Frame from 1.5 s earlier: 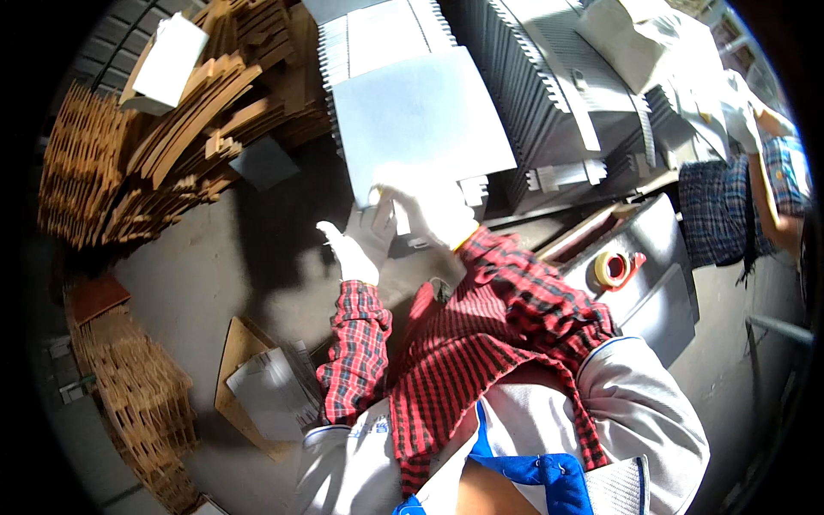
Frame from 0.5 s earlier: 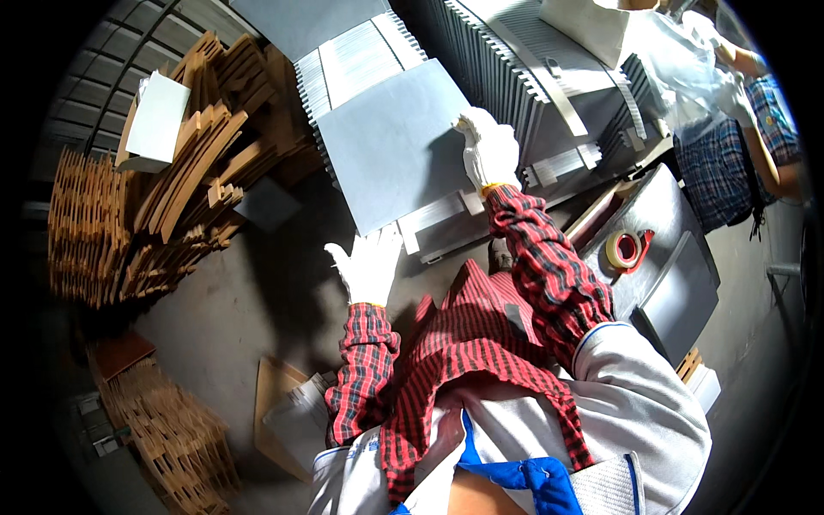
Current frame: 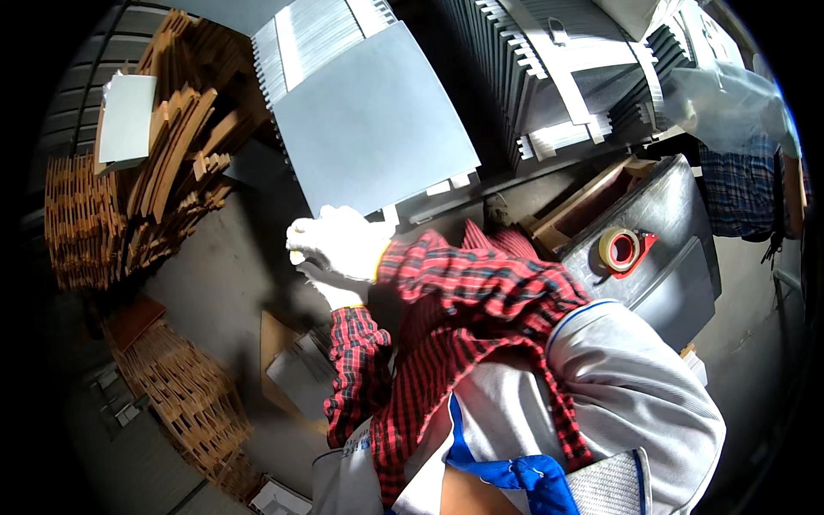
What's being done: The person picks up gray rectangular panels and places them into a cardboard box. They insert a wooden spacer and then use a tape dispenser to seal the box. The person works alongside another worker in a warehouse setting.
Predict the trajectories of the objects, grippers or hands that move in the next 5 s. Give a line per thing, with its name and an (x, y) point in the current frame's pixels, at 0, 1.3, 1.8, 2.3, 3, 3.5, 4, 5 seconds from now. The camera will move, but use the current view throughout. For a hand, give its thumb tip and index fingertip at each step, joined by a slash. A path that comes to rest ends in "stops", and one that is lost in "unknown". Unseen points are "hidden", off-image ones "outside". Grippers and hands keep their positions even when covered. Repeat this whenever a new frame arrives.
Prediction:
gray square panel: (373, 125) (373, 125) (373, 125) (373, 125) (373, 125) (373, 125) (371, 124) (491, 229)
loose white wiping glove: (306, 245) (440, 201) (404, 32) (376, 45) (283, 50) (310, 25) stops
left hand: (304, 258)/(322, 234) (298, 245)/(330, 207) (311, 240)/(335, 205) (353, 224)/(375, 198) (334, 233)/(364, 195) (318, 222)/(321, 212) (304, 174)/(324, 169) (380, 214)/(406, 206)
right hand: (318, 255)/(306, 248) (447, 204)/(427, 198) (406, 30)/(399, 23) (359, 41)/(350, 39) (268, 64)/(260, 48) (479, 89)/(476, 89) (455, 86)/(460, 81) (578, 288)/(575, 272)

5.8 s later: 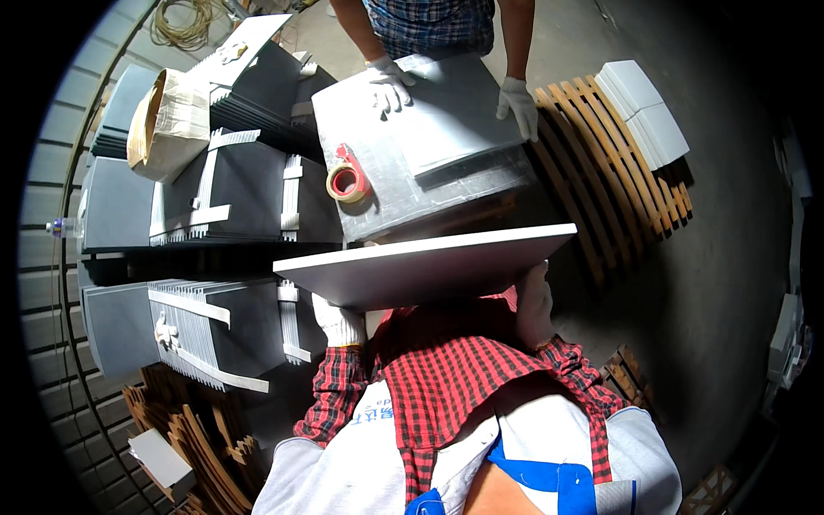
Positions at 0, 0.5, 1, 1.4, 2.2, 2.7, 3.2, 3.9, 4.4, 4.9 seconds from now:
gray square panel: (427, 268) (413, 203) (452, 131) (457, 115) (442, 108) (451, 121) (449, 115) (459, 108) (399, 94) (334, 63)
left hand: (320, 281)/(329, 271) (299, 168)/(319, 176) (363, 128)/(384, 121) (384, 119)/(399, 121) (382, 130)/(389, 138) (405, 197)/(401, 205) (432, 153)/(404, 163) (441, 150)/(414, 159) (410, 146)/(392, 140) (362, 83)/(362, 59)
right hand: (534, 265)/(515, 276) (538, 164)/(523, 154) (553, 127)/(538, 124) (535, 102)/(521, 107) (513, 101)/(507, 102) (512, 107)/(509, 104) (533, 110)/(535, 115) (517, 110)/(526, 128) (434, 97)/(460, 82) (384, 111)/(403, 85)

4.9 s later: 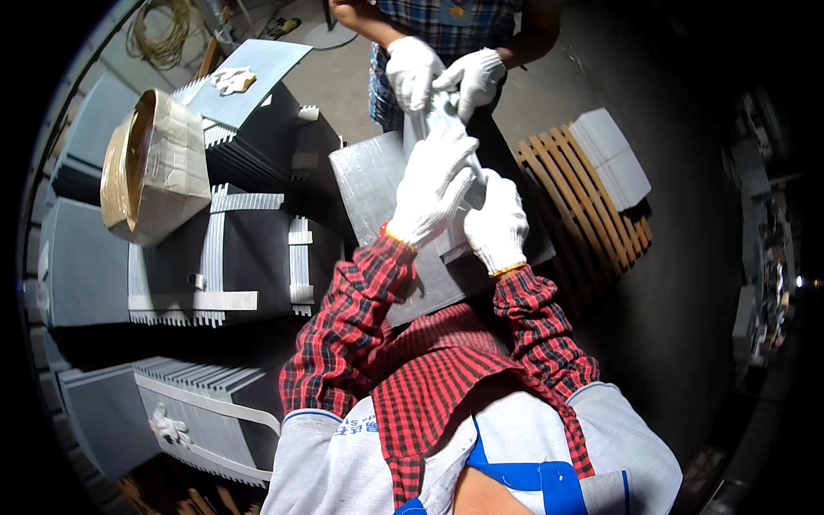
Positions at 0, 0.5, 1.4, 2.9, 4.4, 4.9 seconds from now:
gray square panel: (444, 148) (453, 171) (430, 132) hidden hidden hidden
left hand: (465, 176)/(467, 147) (493, 191)/(496, 170) (463, 163)/(461, 137) (482, 475)/(484, 466) (534, 505)/(545, 495) (523, 512)/(521, 506)
right hand: (469, 203)/(487, 175) (513, 227)/(492, 210) (467, 185)/(467, 165) (482, 411)/(471, 410) (509, 507)/(508, 497) (518, 495)/(517, 486)

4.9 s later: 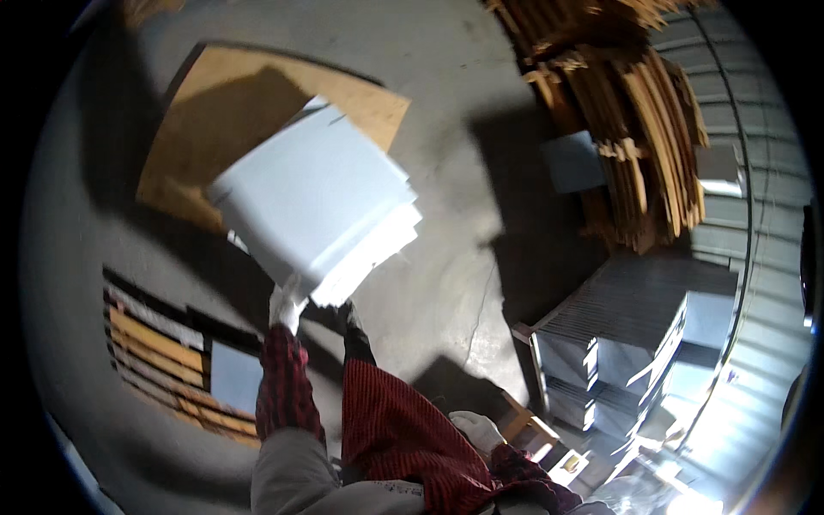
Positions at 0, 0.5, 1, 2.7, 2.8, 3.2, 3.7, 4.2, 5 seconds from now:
white cardboard box: (306, 196) (473, 267) (557, 451) (576, 513) (575, 513) (580, 513) (578, 513) (576, 513) outside
left hand: (293, 278)/(291, 275) (450, 343)/(442, 338) (577, 458)/(581, 455) (593, 496)/(598, 508) (592, 497)/(598, 509) (604, 499)/(605, 503) (608, 501)/(603, 501) (606, 502)/(603, 503) (586, 504)/outside
right hand: (457, 419)/(451, 416) (483, 432)/(478, 421) (560, 506)/(571, 503) outside outside outside outside outside outside

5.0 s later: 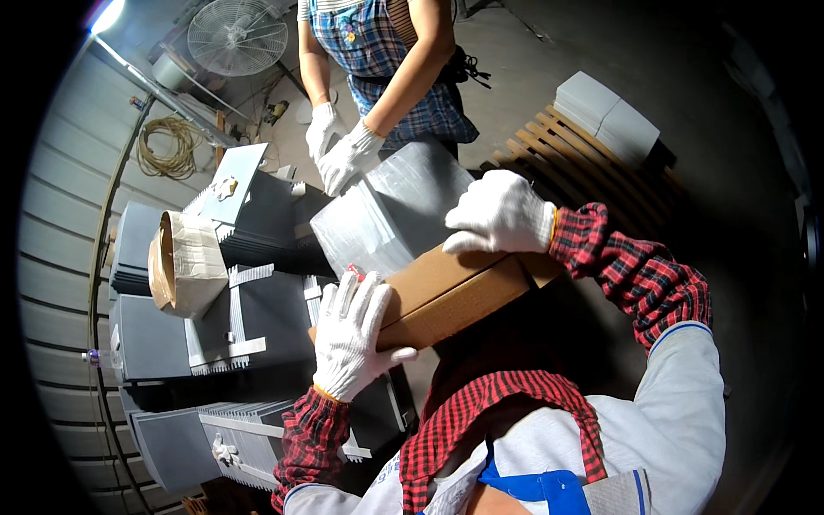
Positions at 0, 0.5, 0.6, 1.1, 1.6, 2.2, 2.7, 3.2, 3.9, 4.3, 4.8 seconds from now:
white cardboard box: (440, 294) (442, 297) (437, 301) (429, 294) (425, 285) (445, 262) (471, 266) (505, 254) (561, 315) (561, 349) (591, 174)
left hand: (407, 356)/(384, 290) (410, 350)/(393, 301) (412, 344)/(396, 305) (400, 323)/(388, 312) (429, 332)/(377, 315) (424, 322)/(412, 298) (442, 305)/(453, 293) (490, 293)/(492, 285) (557, 334)/(557, 334) (553, 376)/(559, 375) (615, 288)/(622, 286)
right hand: (455, 251)/(461, 223) (489, 287)/(475, 242) (501, 300)/(480, 256) (484, 270)/(483, 244) (485, 253)/(474, 247) (457, 255)/(441, 241) (489, 264)/(448, 243) (513, 266)/(478, 227) (581, 322)/(538, 289) (595, 369)/(562, 353) (726, 314)/(730, 281)

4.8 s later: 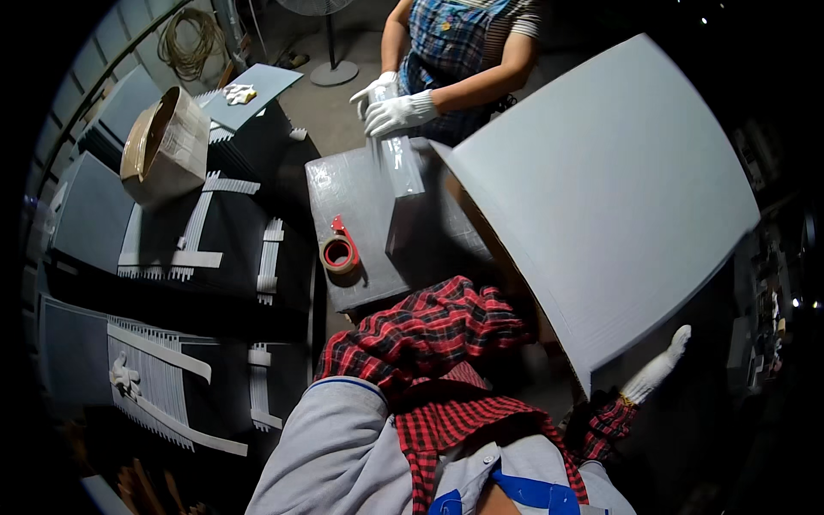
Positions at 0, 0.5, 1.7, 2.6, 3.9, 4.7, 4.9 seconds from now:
white cardboard box: (605, 206) (610, 193) (529, 183) (465, 129) (394, 91) (382, 168) (380, 162)
left hand: (601, 294)/(602, 298) (559, 204)/(560, 205) (398, 88)/(404, 97) (368, 89)/(364, 85) outside (369, 83)/(371, 82) (371, 88)/(379, 83)
right hand: (680, 335)/(681, 319) (616, 302)/(613, 287) (466, 286)/(467, 271) (395, 194)/(407, 194) (391, 170)/(433, 167) (383, 224)/(418, 230) (392, 229)/(424, 219)

